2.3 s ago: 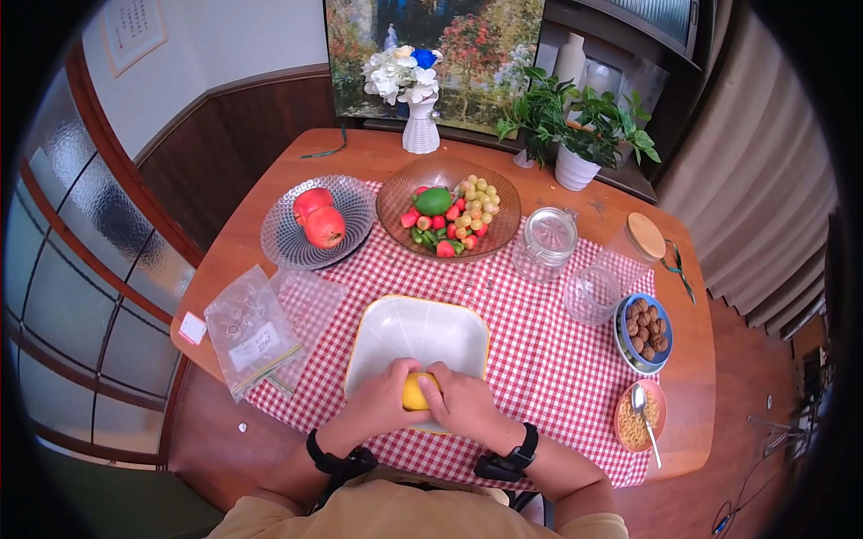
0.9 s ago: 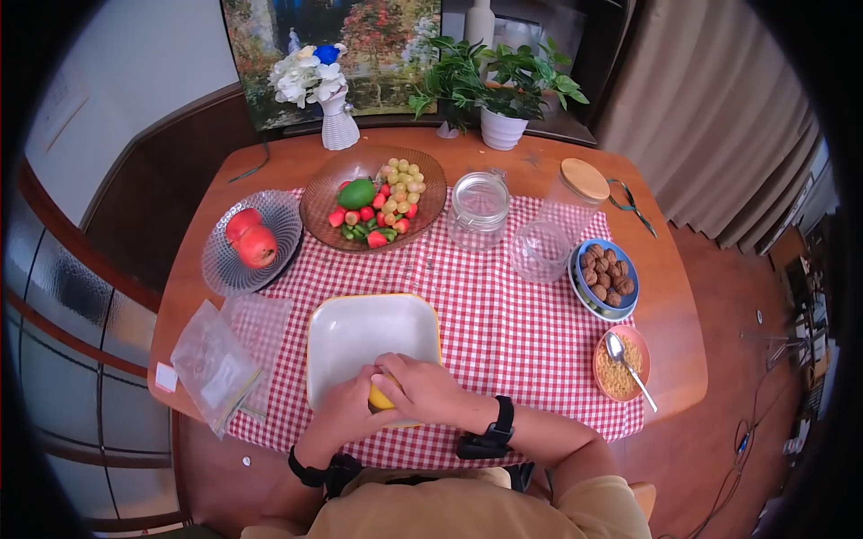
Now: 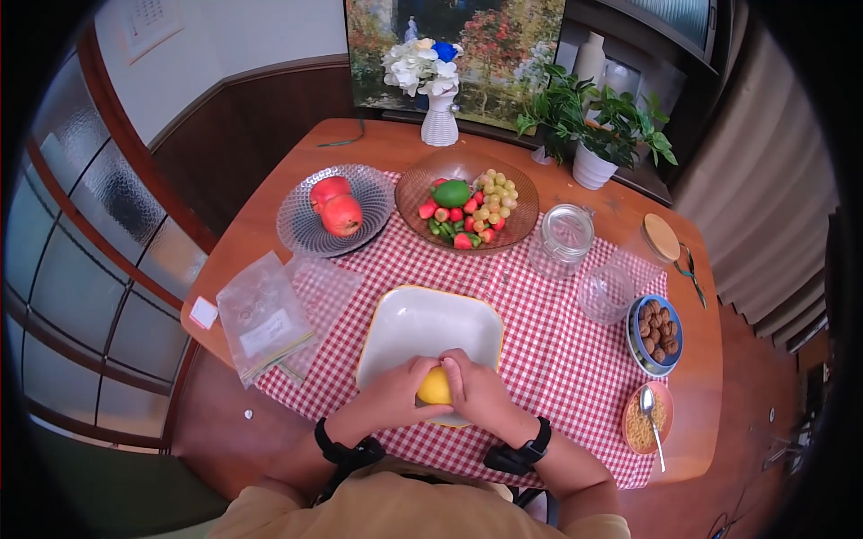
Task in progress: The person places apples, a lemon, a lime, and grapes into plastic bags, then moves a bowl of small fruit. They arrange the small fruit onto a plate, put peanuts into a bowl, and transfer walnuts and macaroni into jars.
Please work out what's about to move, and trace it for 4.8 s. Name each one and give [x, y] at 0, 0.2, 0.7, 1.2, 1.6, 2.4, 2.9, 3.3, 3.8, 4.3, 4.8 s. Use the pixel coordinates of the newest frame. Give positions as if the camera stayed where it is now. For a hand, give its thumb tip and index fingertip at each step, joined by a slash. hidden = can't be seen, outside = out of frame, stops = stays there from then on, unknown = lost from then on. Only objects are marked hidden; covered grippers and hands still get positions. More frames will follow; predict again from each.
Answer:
yellow lemon: [434, 385] [436, 388] [436, 386] [436, 399] [327, 247] [312, 215] stops
green lime: [452, 193] [452, 193] [452, 193] [452, 193] [452, 193] [452, 193] [457, 195] [418, 316] [436, 377] [429, 376] [438, 380]
left hand: [447, 409]/[438, 365] [445, 414]/[437, 369] [444, 411]/[435, 366] [440, 425]/[439, 376] [347, 264]/[317, 233] [438, 213]/[431, 179] [460, 213]/[453, 181] [428, 335]/[413, 295] [441, 397]/[428, 356] [438, 394]/[426, 348] [439, 403]/[428, 355]
right hand: [445, 362]/[445, 361] [450, 360]/[450, 358] [452, 356]/[452, 354] [452, 355]/[450, 353] [452, 357]/[440, 367] [439, 371]/[441, 375] [434, 375]/[438, 377] [446, 363]/[449, 352] [422, 388]/[442, 365] [425, 380]/[448, 374] [426, 380]/[445, 367]

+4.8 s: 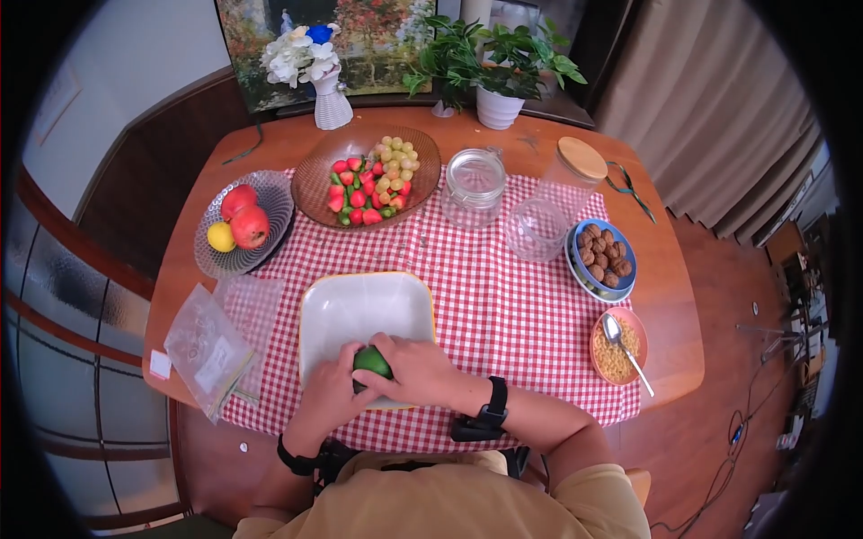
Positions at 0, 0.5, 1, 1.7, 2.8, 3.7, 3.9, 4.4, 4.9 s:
green lime: [372, 367] [372, 372] [372, 370] [369, 368] [228, 254] [241, 245] stops
bunch of green grapes: [395, 164] [395, 164] [395, 164] [395, 164] [395, 164] [395, 164] [395, 164] [397, 161] [326, 146]
left hand: [385, 388]/[359, 343] [388, 390]/[362, 346] [385, 390]/[359, 351] [378, 381]/[355, 336] [234, 273]/[213, 241] [331, 262]/[312, 224] [380, 213]/[368, 186] [384, 172]/[374, 171] [301, 134]/[314, 139]

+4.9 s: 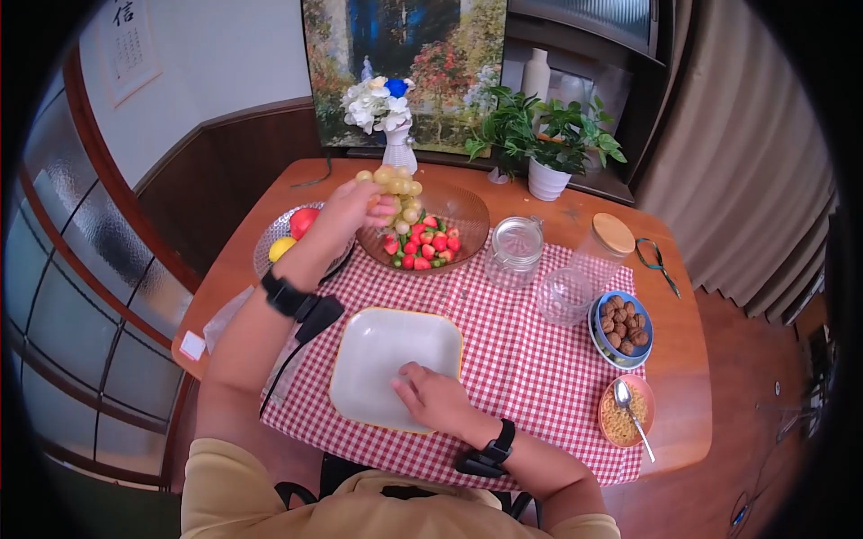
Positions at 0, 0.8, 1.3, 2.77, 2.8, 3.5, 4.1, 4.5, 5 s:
bunch of green grapes: [396, 195] [401, 369] [406, 368] [397, 368] [396, 368] [386, 357] [393, 348] stops
left hand: [377, 181]/[386, 187] [381, 397]/[373, 384] [395, 363]/[376, 337] [399, 364]/[380, 326] [397, 362]/[378, 325] [391, 355]/[366, 320] [403, 375]/[375, 318] [408, 384]/[381, 318] [404, 372]/[382, 332]
right hand: [398, 385]/[405, 375] [417, 360]/[420, 354] [401, 340]/[421, 325] [395, 338]/[401, 334] [393, 340]/[400, 334] [388, 353]/[401, 323] [392, 349]/[405, 314] [392, 346]/[404, 318] [396, 341]/[408, 315]

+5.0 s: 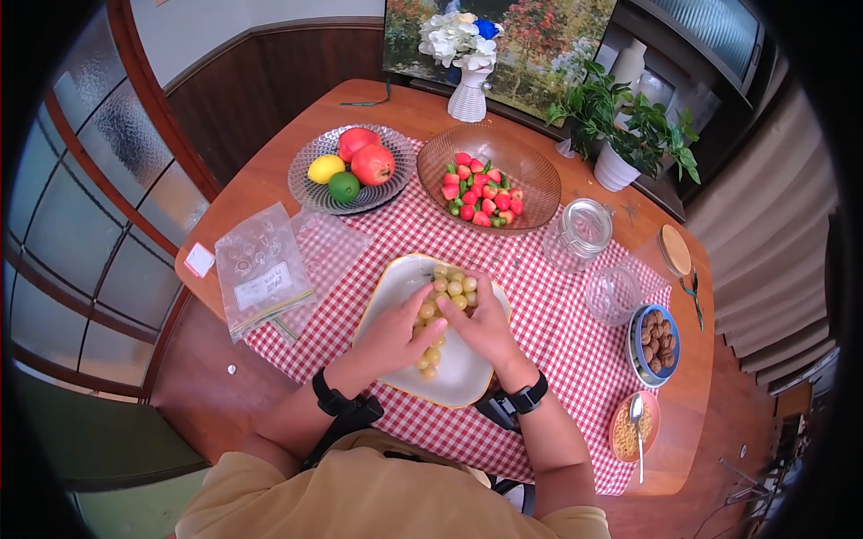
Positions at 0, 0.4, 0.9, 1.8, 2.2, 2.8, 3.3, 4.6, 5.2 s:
left hand: [444, 337]/[427, 286] [451, 349]/[435, 284] [449, 343]/[435, 287] [437, 343]/[442, 289] [429, 311]/[414, 270] [431, 308]/[412, 280] [427, 310]/[411, 272] [413, 292]/[415, 282] [393, 280]/[412, 272]
right hand: [444, 301]/[462, 274] [443, 300]/[460, 283] [449, 294]/[462, 284] [443, 303]/[464, 272] [437, 317]/[454, 271] [442, 310]/[457, 275] [446, 314]/[448, 286] [467, 301]/[466, 275] [460, 294]/[457, 282]

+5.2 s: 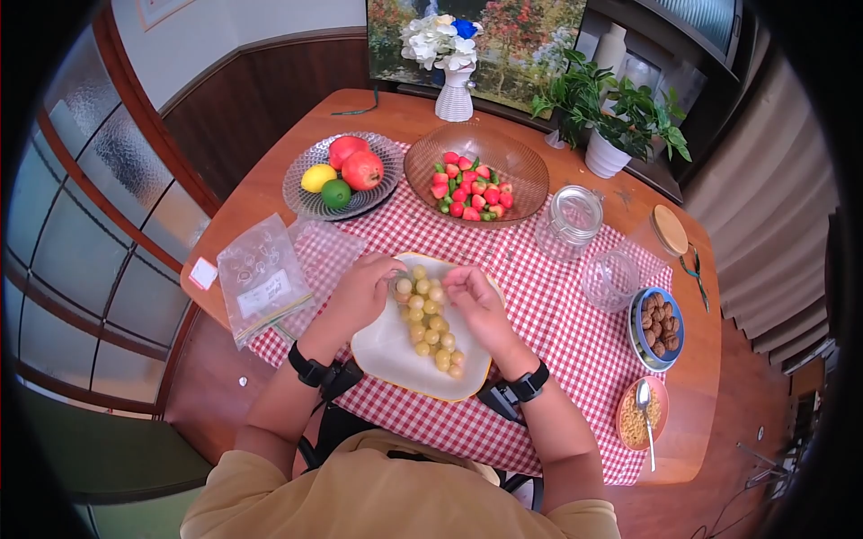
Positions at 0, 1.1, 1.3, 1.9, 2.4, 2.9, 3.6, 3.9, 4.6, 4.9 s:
bunch of green grapes: [429, 319] [427, 319] [425, 315] [426, 315] [404, 262] [292, 161] [334, 155] [327, 161] stops
left hand: [385, 278]/[403, 270] [409, 311]/[403, 281] [383, 281]/[382, 265] [397, 278]/[402, 268] [372, 234]/[371, 226] [267, 112]/[263, 112] [325, 145]/[321, 145] [340, 178]/[333, 181] [358, 290]/[352, 277] [353, 334]/[348, 313]

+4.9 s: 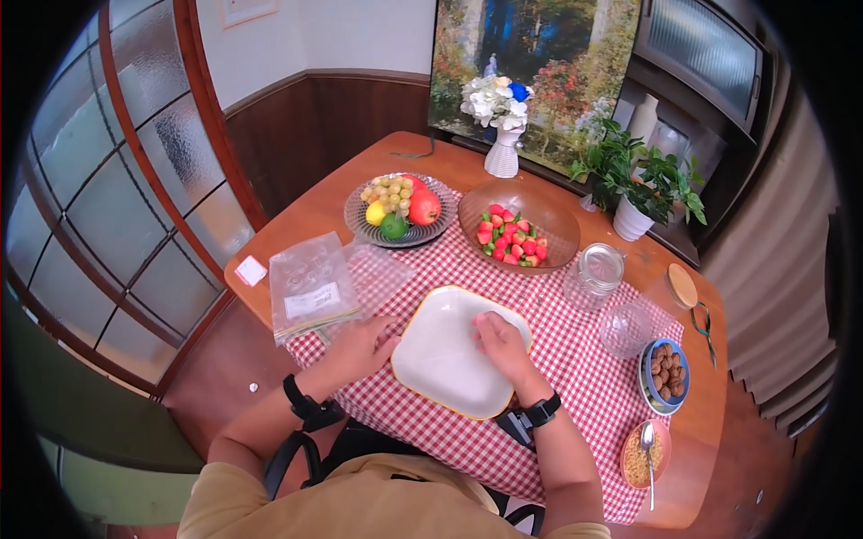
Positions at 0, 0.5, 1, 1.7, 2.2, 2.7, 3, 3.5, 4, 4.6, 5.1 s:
clear zip bag with white label: [311, 287] [311, 287] [311, 287] [311, 287] [311, 287] [311, 287] [313, 285] [310, 281] [308, 282] [305, 283] [286, 251]
left hand: [396, 346]/[394, 328] [393, 348]/[394, 336] [392, 345]/[397, 339] [397, 353]/[387, 361] [394, 354]/[390, 358] [344, 333]/[342, 321] [315, 331]/[313, 313] [312, 325]/[314, 315] [328, 317]/[327, 313] [324, 317]/[323, 311] [271, 251]/[270, 244]
right hand: [479, 318]/[474, 330] [483, 322]/[476, 333] [482, 321]/[478, 333] [513, 321]/[515, 337] [511, 325]/[510, 333] [511, 321]/[512, 331] [510, 321]/[512, 331] [511, 320]/[511, 330] [509, 321]/[510, 332] [510, 320]/[512, 333] [507, 316]/[522, 311]

